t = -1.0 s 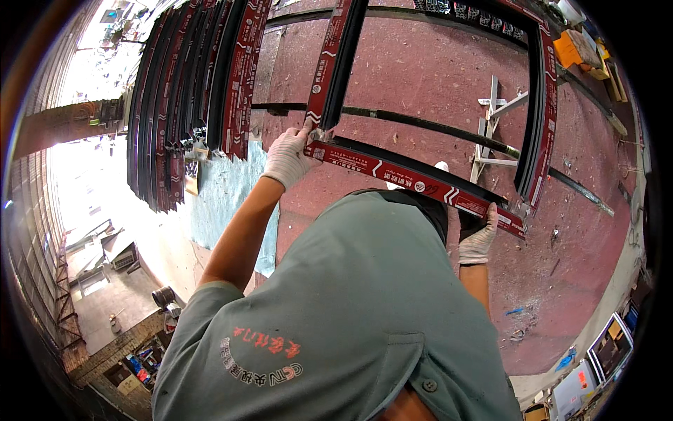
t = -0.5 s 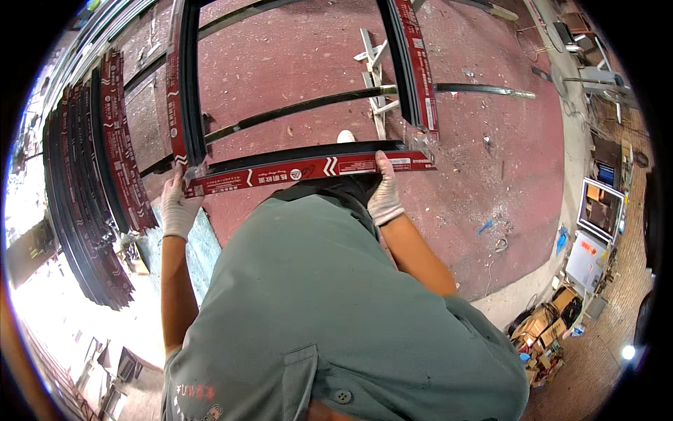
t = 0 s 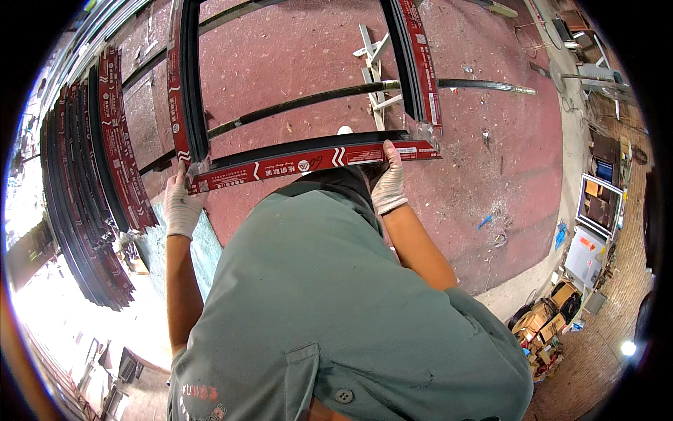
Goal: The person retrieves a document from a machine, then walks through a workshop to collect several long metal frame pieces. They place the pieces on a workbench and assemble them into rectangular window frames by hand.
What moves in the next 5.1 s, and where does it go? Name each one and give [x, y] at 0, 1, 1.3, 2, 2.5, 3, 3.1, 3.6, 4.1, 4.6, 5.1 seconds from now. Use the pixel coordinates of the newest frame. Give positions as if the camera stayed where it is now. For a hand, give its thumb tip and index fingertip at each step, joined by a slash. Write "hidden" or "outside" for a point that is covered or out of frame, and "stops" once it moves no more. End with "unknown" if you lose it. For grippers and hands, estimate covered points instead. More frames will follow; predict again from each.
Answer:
red and black metal frame side piece: [184, 68] [184, 68] [184, 68] [183, 89] [181, 95] [178, 94] [178, 91] [182, 87] [181, 94] [171, 86] [193, 47]
left hand: [198, 174]/[189, 176] [190, 171]/[189, 173] [187, 170]/[189, 172] [187, 176]/[191, 174] [188, 172]/[196, 170] [187, 172]/[195, 166] [187, 173]/[195, 167] [196, 121]/[184, 114] [202, 123]/[191, 106] [192, 122]/[172, 101] [352, 91]/[383, 56]
right hand: [390, 141]/[374, 139] [397, 137]/[380, 136] [398, 127]/[376, 129] [298, 148]/[285, 159] [275, 147]/[274, 149] [276, 149]/[276, 150] [276, 148]/[277, 149] [232, 166]/[231, 172] [226, 167]/[220, 177] [244, 164]/[244, 169] [415, 142]/[404, 143]

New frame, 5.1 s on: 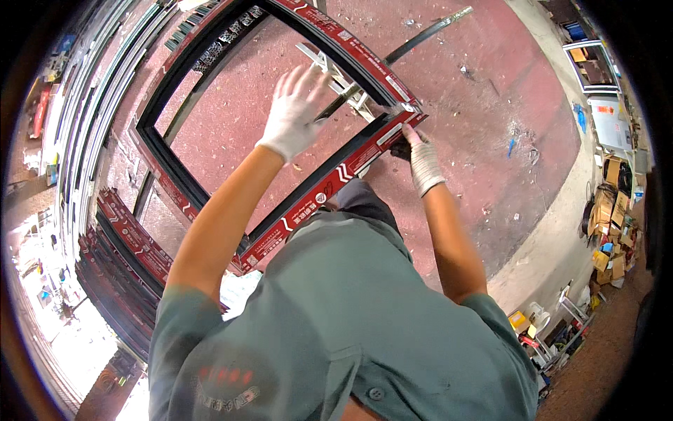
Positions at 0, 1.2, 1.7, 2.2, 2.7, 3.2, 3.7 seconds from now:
red and black metal frame piece: [321, 192] [327, 173] stops
left hand: [324, 116]/[329, 72] [381, 104]/[397, 74] [384, 106]/[398, 74] [380, 99]/[397, 75] [368, 88]/[385, 64] [366, 85]/[372, 62] [365, 88]/[373, 64]
right hand: [404, 124]/[396, 130] [410, 112]/[407, 109] [410, 111]/[407, 109] [411, 111]/[407, 111] [398, 121]/[390, 129] [397, 121]/[389, 126] [400, 119]/[392, 123]

